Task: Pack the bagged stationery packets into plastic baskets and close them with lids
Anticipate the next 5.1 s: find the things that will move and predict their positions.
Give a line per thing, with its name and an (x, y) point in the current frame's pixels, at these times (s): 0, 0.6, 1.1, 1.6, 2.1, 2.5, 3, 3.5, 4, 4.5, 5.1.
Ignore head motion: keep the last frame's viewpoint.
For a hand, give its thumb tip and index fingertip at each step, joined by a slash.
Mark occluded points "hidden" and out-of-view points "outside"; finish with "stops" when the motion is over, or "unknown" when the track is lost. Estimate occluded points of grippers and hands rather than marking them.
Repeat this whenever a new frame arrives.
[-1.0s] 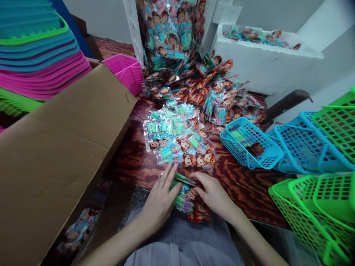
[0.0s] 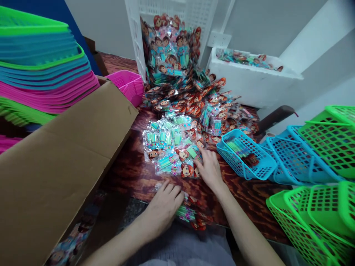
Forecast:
stack of bagged stationery packets: (184, 211) (184, 214) (182, 212) (183, 208) (185, 203) (180, 198) (174, 194) (183, 199) (189, 201) (190, 205) (189, 205)
left hand: (176, 206)/(185, 196) (178, 206)/(184, 195) (175, 210)/(180, 193) (170, 206)/(182, 188) (174, 208)/(181, 184) (173, 204)/(178, 183) (155, 190)/(158, 174) (178, 205)/(185, 179) (179, 200)/(183, 188) (179, 203)/(184, 189) (180, 201)/(184, 191)
right hand: (197, 159)/(197, 152) (194, 156)/(196, 156) (177, 172)/(169, 166) (183, 191)/(181, 193) (210, 189)/(197, 181) (181, 213)/(178, 177) (183, 206)/(176, 181) (183, 207)/(179, 184) (192, 176)/(189, 174) (176, 168)/(173, 159) (191, 170)/(187, 169)

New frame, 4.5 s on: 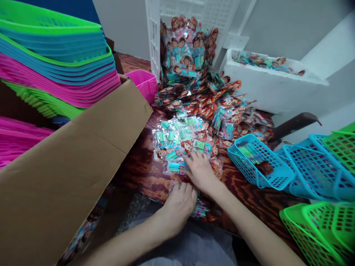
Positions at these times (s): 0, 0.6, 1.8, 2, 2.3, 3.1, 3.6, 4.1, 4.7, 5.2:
left hand: (187, 204)/(192, 191) (189, 202)/(192, 193) (188, 201)/(192, 192) (189, 202)/(192, 193) (189, 202)/(193, 192) (188, 206)/(195, 195) (191, 204)/(200, 189) stops
right hand: (186, 168)/(183, 159) (200, 172)/(196, 171) (197, 178)/(198, 178) (197, 182)/(197, 181) (196, 185)/(197, 183) (200, 177)/(200, 182) (205, 179)/(204, 180) (206, 181)/(196, 170) (201, 178)/(198, 168) (202, 180)/(200, 177)

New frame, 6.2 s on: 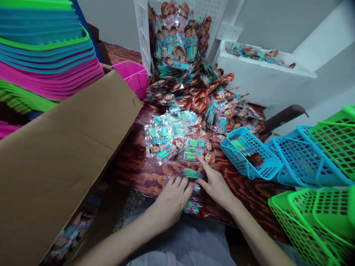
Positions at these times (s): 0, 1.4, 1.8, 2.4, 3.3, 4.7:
stack of bagged stationery packets: (192, 197) (199, 195) (197, 189) (277, 177) (252, 164) (247, 176)
blue plastic basket: (250, 155) (266, 154) (261, 167) (299, 191) stops
left hand: (182, 200)/(193, 184) (177, 195)/(201, 174) (183, 190)/(194, 162) (269, 168)/(261, 167) (242, 162)/(233, 141) (236, 169)/(236, 159)
right hand: (199, 179)/(197, 156) (252, 172)/(249, 164) (235, 179)/(230, 178) (300, 173)/(266, 161) (255, 167)/(257, 157) (238, 151)/(230, 150)

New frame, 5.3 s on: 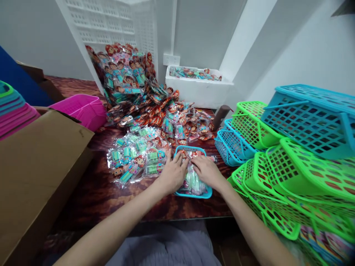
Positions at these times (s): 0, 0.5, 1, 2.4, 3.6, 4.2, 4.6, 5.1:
stack of bagged stationery packets: (192, 175) (194, 180) (194, 177) (205, 157) stops
blue plastic basket: (193, 175) (191, 180) (194, 182) (205, 160) stops
pink stationery packet: hidden hidden hidden (152, 178) (157, 185) (152, 187) (150, 191) (133, 198)
left hand: (188, 168)/(189, 159) (185, 190)/(185, 187) (183, 189)/(186, 184) (167, 246)/(167, 245) (147, 192)/(150, 187) (142, 193)/(143, 181) (134, 202)/(138, 186) (128, 201)/(127, 207)
right hand: (194, 164)/(190, 162) (197, 164)/(191, 166) (212, 158)/(205, 153) (163, 176)/(159, 178) (162, 194)/(162, 200) (153, 186)/(161, 177) (150, 188)/(147, 190) (134, 169)/(129, 166)

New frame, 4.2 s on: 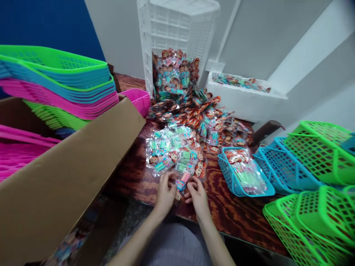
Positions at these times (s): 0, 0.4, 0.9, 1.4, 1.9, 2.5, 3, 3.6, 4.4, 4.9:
pink stationery packet: (183, 183) (184, 186) (166, 187) (169, 185) (168, 188) (164, 196) (166, 197) (168, 200) (172, 204) (175, 204)
green stationery packet: hidden hidden hidden (198, 182) (200, 189) (193, 180) (175, 178) (170, 194) (173, 200) (177, 199)
left hand: (172, 185)/(175, 174) (168, 191)/(175, 177) (162, 188)/(159, 193) (158, 189)/(164, 184) (159, 190)/(159, 190) (156, 195)/(160, 197) (157, 197)/(163, 196) (159, 199)/(163, 193) (163, 200)/(169, 198) (166, 200)/(175, 189)
right hand: (187, 182)/(191, 177) (183, 184)/(180, 185) (170, 161)/(164, 157) (181, 181)/(179, 176) (208, 193)/(201, 187) (195, 185)/(191, 186) (176, 183)/(174, 175) (179, 194)/(174, 194) (187, 184)/(187, 179) (192, 163)/(192, 158)

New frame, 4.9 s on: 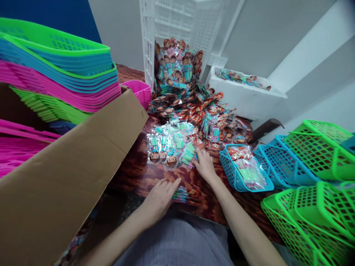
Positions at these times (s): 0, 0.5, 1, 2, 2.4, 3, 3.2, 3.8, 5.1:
green stationery packet: (182, 194) (180, 196) (180, 196) (181, 199) (181, 198) (180, 202) (180, 204) (179, 207) (185, 207)
small bunch of green stationery packets: (190, 154) (185, 174) (184, 175) (204, 178) (193, 175) (182, 186) (182, 187) (182, 193) (187, 196)
left hand: (171, 196)/(180, 185) (171, 197)/(176, 193) (167, 197)/(176, 191) (168, 199)/(174, 196) (168, 196)/(176, 193) (167, 196)/(175, 194) (168, 199)/(175, 195) (168, 201)/(175, 197) (175, 196)/(182, 191)
right hand: (196, 159)/(195, 154) (192, 179)/(186, 175) (190, 178)/(183, 171) (200, 173)/(196, 172) (191, 171)/(192, 169) (187, 184)/(182, 178) (189, 184)/(182, 184) (191, 197)/(179, 186) (196, 169)/(193, 163)

